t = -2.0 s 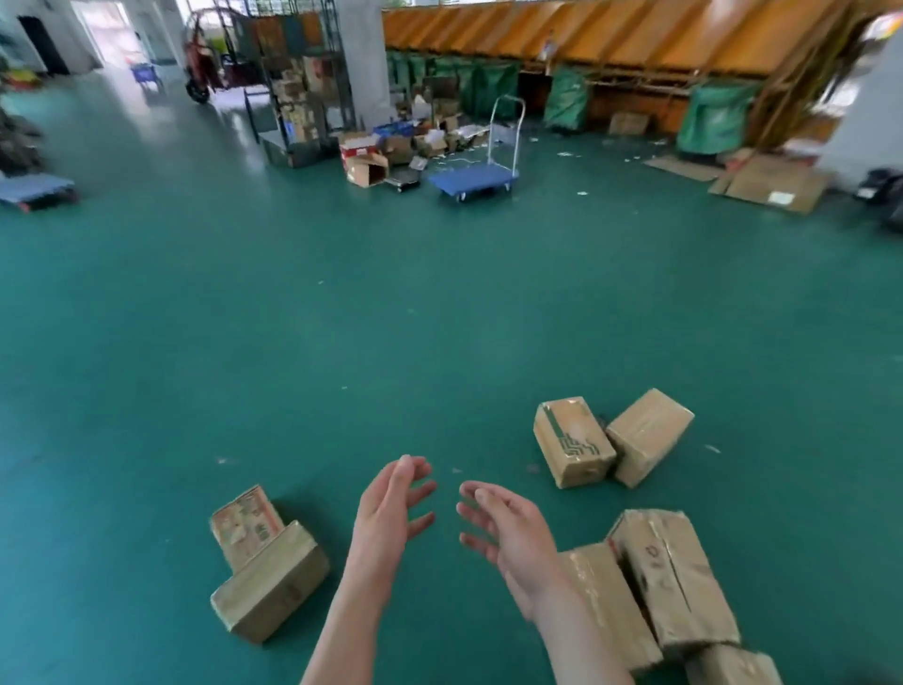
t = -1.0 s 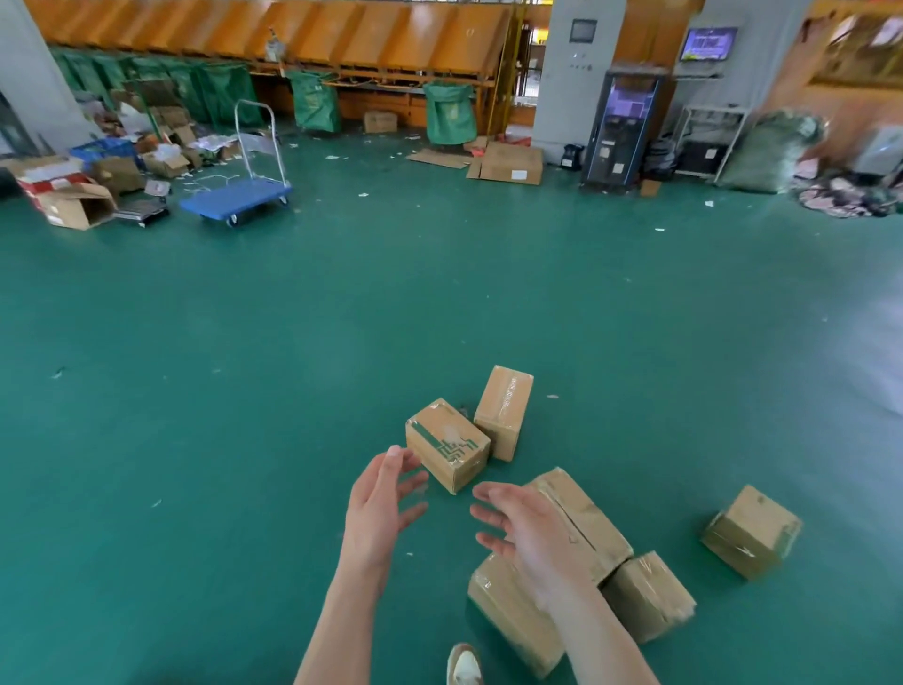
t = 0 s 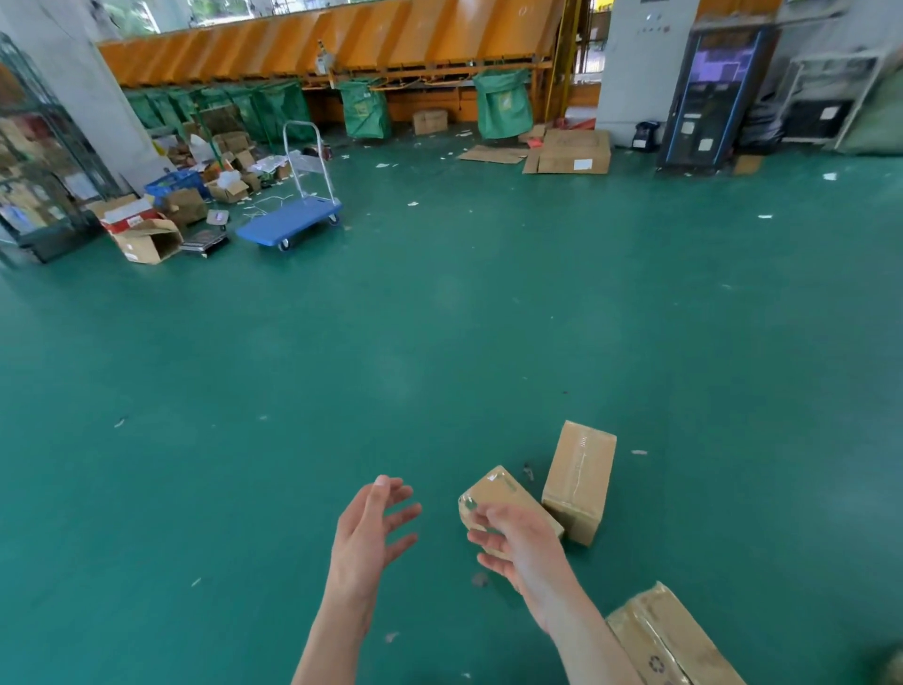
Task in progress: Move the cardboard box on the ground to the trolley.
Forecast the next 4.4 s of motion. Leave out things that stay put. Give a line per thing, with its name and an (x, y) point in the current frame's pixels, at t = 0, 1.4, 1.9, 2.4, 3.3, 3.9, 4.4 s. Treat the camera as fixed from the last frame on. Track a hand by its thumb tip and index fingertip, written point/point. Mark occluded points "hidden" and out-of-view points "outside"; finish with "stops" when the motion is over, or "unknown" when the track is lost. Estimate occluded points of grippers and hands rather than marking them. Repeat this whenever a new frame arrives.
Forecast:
cardboard box with green China Post print: (505, 497) (505, 497) (505, 497) (507, 513) (533, 511) (571, 527) outside
left hand: (380, 481)/(404, 487) (519, 407)/(524, 421) (505, 459)/(497, 472) (492, 472)/(478, 482) (519, 462)/(503, 479) (560, 485)/(550, 479) (650, 663)/(636, 654)
right hand: (490, 514)/(476, 512) (559, 446)/(550, 447) (554, 517)/(546, 517) (537, 537)/(533, 536) (583, 535)/(573, 548) (621, 573)/(611, 569) outside

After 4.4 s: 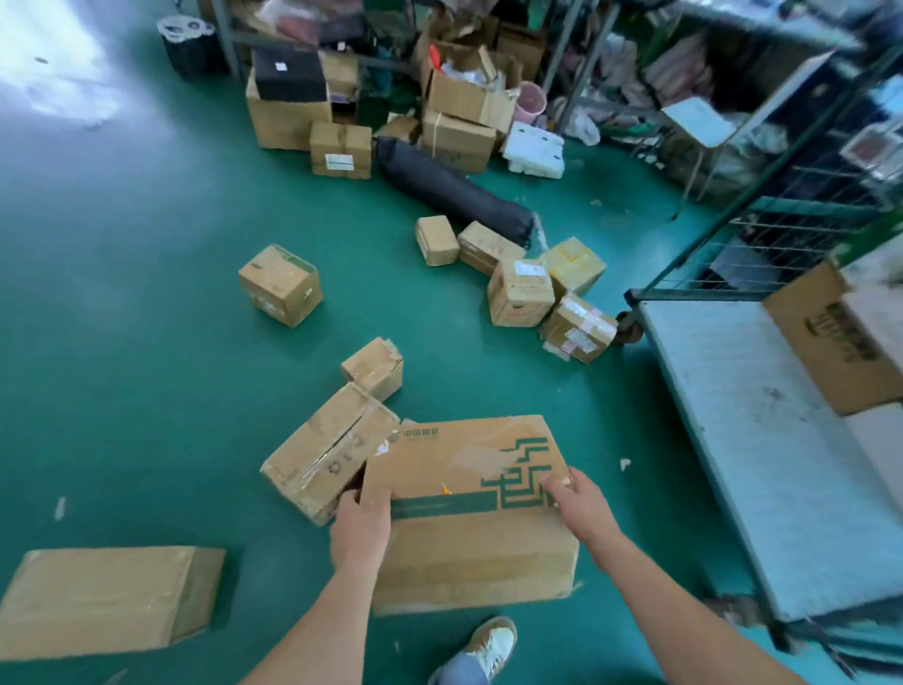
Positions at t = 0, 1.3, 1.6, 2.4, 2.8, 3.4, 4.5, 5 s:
cardboard box with green China Post print: (468, 508) outside outside outside outside outside outside outside
left hand: (383, 487)/(370, 498) outside/(887, 232) outside/(888, 229) outside outside outside outside outside
right hand: (544, 479)/(541, 479) outside outside outside outside outside outside outside

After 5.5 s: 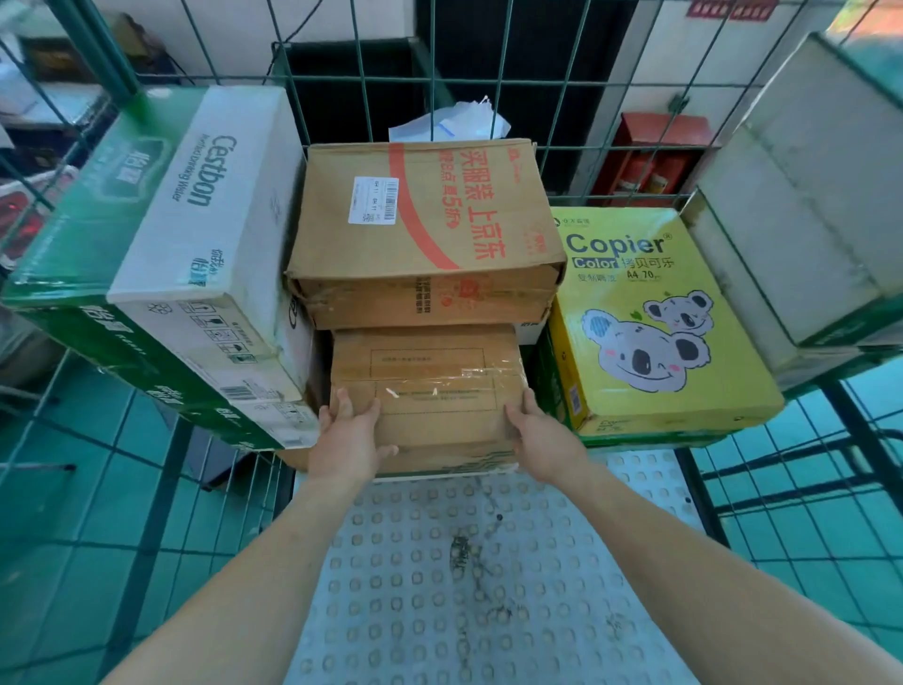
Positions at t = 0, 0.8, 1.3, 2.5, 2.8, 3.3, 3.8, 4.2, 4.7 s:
left hand: (393, 444)/(372, 394) outside unknown
right hand: (521, 437)/(512, 405) outside unknown

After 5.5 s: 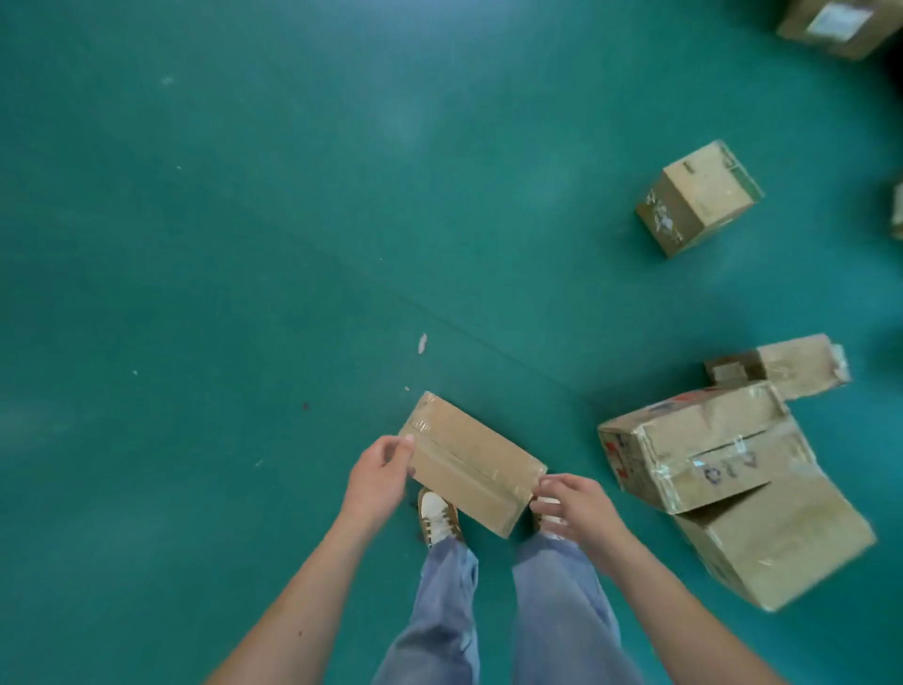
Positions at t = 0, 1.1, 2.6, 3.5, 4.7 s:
plain taped cardboard box with white label: (471, 463) (471, 468) outside hidden hidden
left hand: (408, 439)/(416, 454) (429, 426)/(410, 425) outside unknown
right hand: (544, 491)/(535, 491) (532, 505)/(533, 502) outside unknown

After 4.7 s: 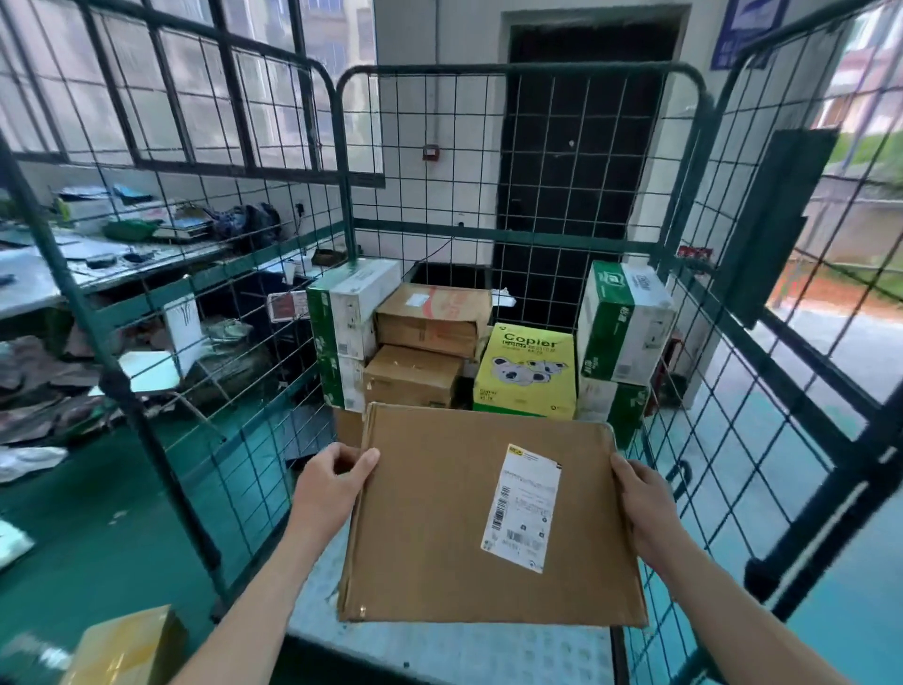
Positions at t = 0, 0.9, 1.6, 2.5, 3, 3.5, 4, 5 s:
plain taped cardboard box with white label: (491, 514) (433, 375) (496, 358) (525, 333) (528, 333) (529, 322) (531, 311) (533, 307)
left hand: (376, 451)/(367, 471) (353, 331)/(355, 348) (437, 343)/(432, 348) (492, 335)/(474, 319) (499, 346)/(495, 316) (504, 333)/(500, 305) (508, 322)/(504, 296) (509, 319)/(503, 293)
right hand: (613, 455)/(598, 466) (512, 359)/(504, 371) (567, 355)/(559, 368) (553, 357)/(568, 338) (569, 356)/(570, 329) (569, 344)/(571, 319) (569, 331)/(570, 307) (558, 326)/(567, 302)

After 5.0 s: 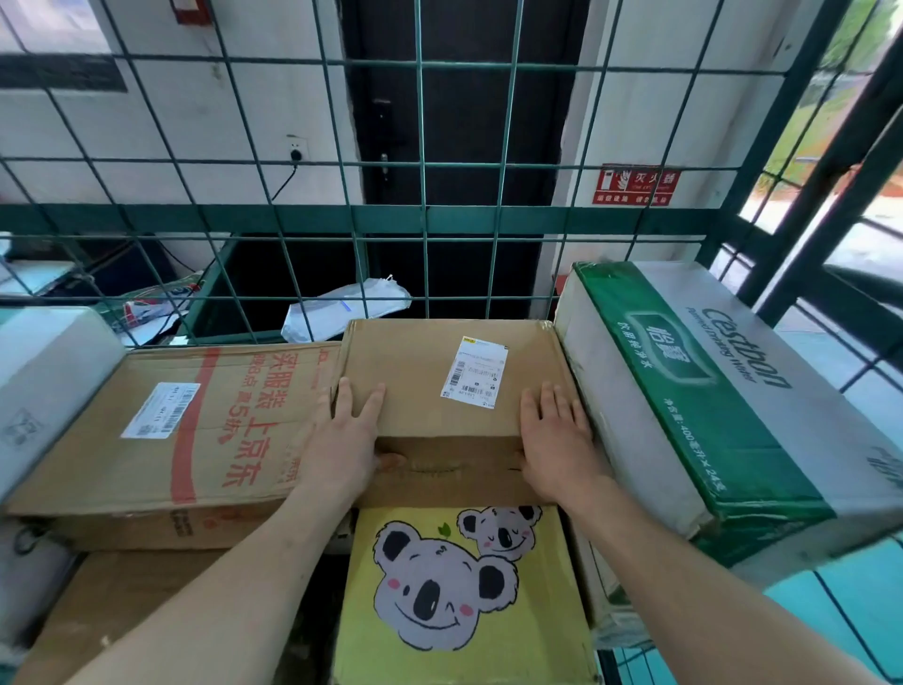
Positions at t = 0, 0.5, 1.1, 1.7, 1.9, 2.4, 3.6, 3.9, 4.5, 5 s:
plain taped cardboard box with white label: (454, 403) (462, 423) (462, 423) hidden hidden hidden hidden hidden hidden hidden
left hand: (400, 449)/(375, 378) (412, 516)/(378, 464) unknown
right hand: (522, 449)/(532, 379) (500, 508)/(518, 449) outside unknown

